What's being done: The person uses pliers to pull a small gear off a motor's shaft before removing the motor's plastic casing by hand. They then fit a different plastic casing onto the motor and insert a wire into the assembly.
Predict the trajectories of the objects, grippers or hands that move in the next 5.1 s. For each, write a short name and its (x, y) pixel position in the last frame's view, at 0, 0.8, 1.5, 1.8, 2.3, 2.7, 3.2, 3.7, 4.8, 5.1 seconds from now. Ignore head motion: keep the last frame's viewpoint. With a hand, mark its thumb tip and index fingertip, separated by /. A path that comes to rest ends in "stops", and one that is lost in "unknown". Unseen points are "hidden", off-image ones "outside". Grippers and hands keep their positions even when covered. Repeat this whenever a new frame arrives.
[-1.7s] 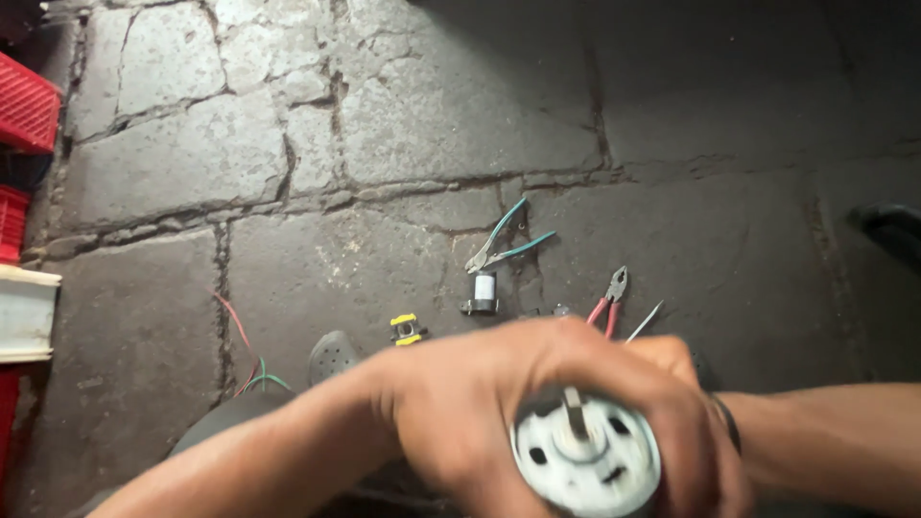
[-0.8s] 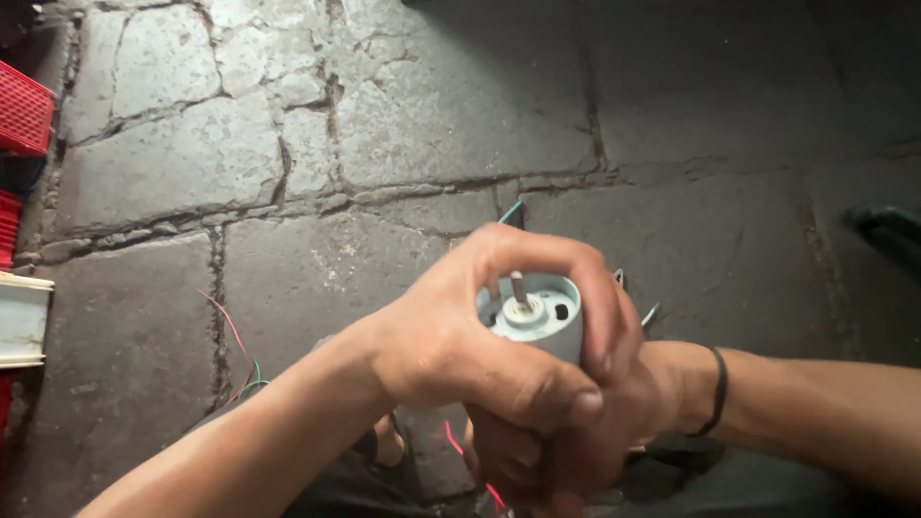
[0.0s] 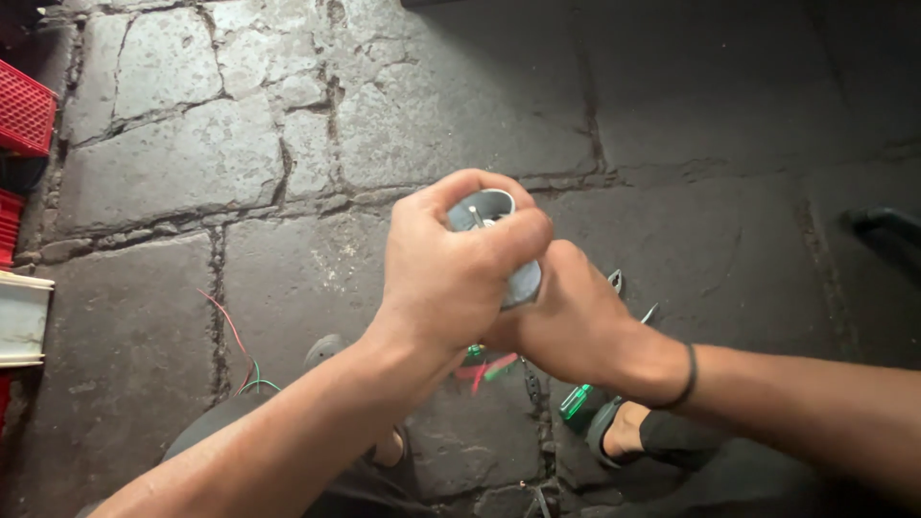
silver DC motor with red and green wires: (507, 266) (504, 287) (505, 315) (554, 292) (591, 303) (573, 293) (555, 272) (550, 296) stops
grey cylindrical motor casing sleeve: (486, 230) (481, 233) (390, 170) (428, 224) (477, 333) (478, 310) hidden hidden hidden hidden
left hand: (530, 227)/(532, 218) (521, 237)/(528, 222) (402, 136)/(411, 140) (447, 172)/(464, 167) (548, 289)/(577, 265) (556, 278)/(562, 266) (548, 257)/(531, 253) (561, 263)/(509, 298) (564, 352)/(520, 285) (564, 345)/(528, 269)
right hand: (473, 330)/(472, 290) (496, 380)/(483, 343) (524, 412)/(512, 383) (584, 395)/(544, 377) (651, 385)/(594, 409) (612, 365)/(548, 395) (534, 345)/(537, 343) (527, 356)/(539, 341) (564, 318)/(604, 283) (566, 314)/(599, 267)

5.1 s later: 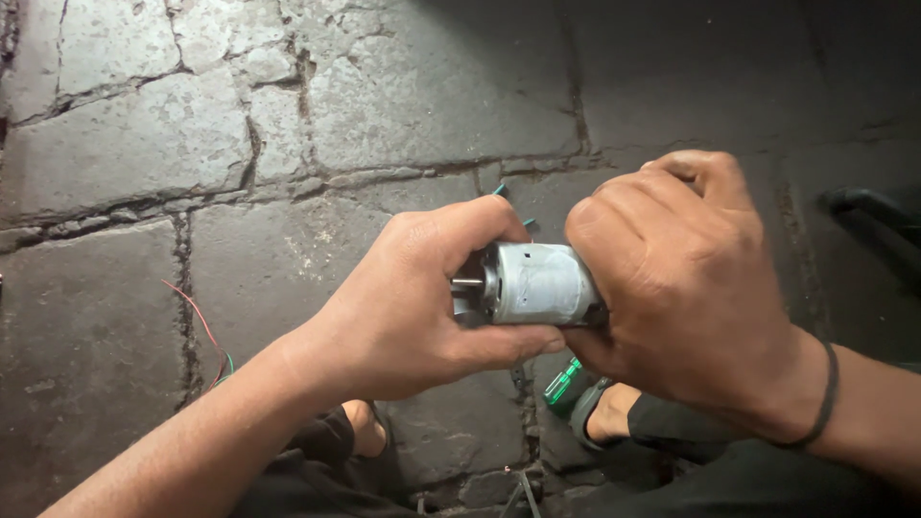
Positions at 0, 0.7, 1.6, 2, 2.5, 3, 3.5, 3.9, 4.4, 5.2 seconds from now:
silver DC motor with red and green wires: (543, 283) (541, 271) (531, 254) (530, 248) (533, 242) (519, 248) (526, 248) (538, 250) (547, 254) (539, 251)
grey cylindrical motor casing sleeve: hidden (455, 288) (437, 267) (430, 258) (429, 257) (442, 316) (436, 302) (424, 267) (428, 263) (427, 276)
left hand: (552, 342)/(512, 258) (536, 326)/(534, 230) (522, 284)/(517, 213) (521, 292)/(520, 207) (521, 268)/(519, 198) (527, 259)/(522, 223) (499, 220)/(514, 203) (512, 263)/(512, 202) (511, 280)/(523, 209) (501, 273)/(516, 204)
right hand: (553, 307)/(590, 256) (530, 322)/(576, 239) (537, 298)/(575, 206) (539, 301)/(576, 201) (543, 306)/(549, 209) (544, 307)/(542, 210) (542, 306)/(544, 204) (540, 313)/(543, 211) (545, 318)/(548, 210) (572, 309)/(550, 210)

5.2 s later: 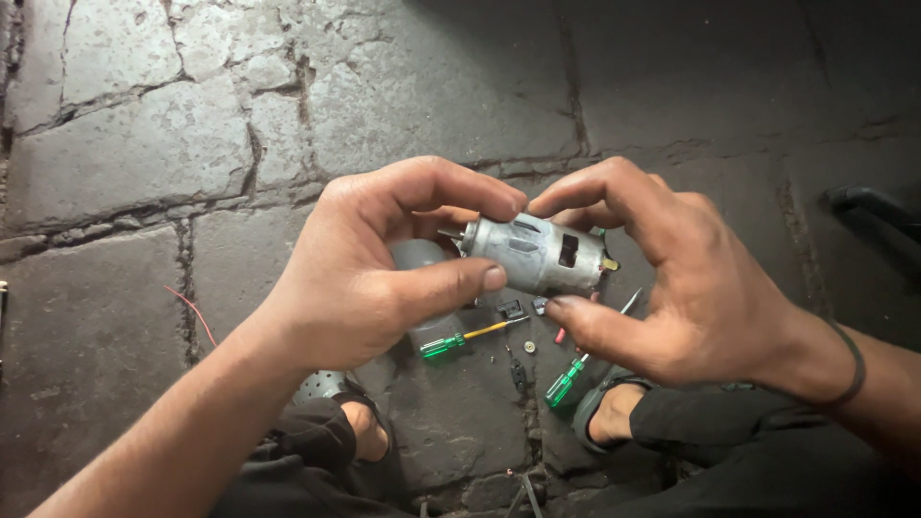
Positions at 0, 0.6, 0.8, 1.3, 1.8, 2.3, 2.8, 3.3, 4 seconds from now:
silver DC motor with red and green wires: (535, 255) (547, 275) (556, 289) (553, 296) (559, 307) (557, 293) (560, 296) (555, 299) (559, 307)
grey cylindrical motor casing sleeve: (424, 281) (437, 349) (439, 363) (441, 364) (449, 369) (429, 371) (419, 377) (415, 382) (435, 360)
left hand: (498, 277)/(512, 209) (501, 295)/(547, 243) (506, 306)/(557, 260) (502, 312)/(555, 259) (498, 322)/(567, 263) (520, 331)/(547, 287) (519, 329)/(540, 305) (521, 345)/(529, 310) (512, 346)/(555, 283)
right hand: (568, 312)/(546, 214) (540, 327)/(557, 231) (537, 341)/(555, 245) (529, 358)/(548, 255) (524, 366)/(543, 271) (591, 311)/(567, 228) (609, 332)/(565, 238) (612, 336)/(561, 242) (589, 370)/(575, 253)

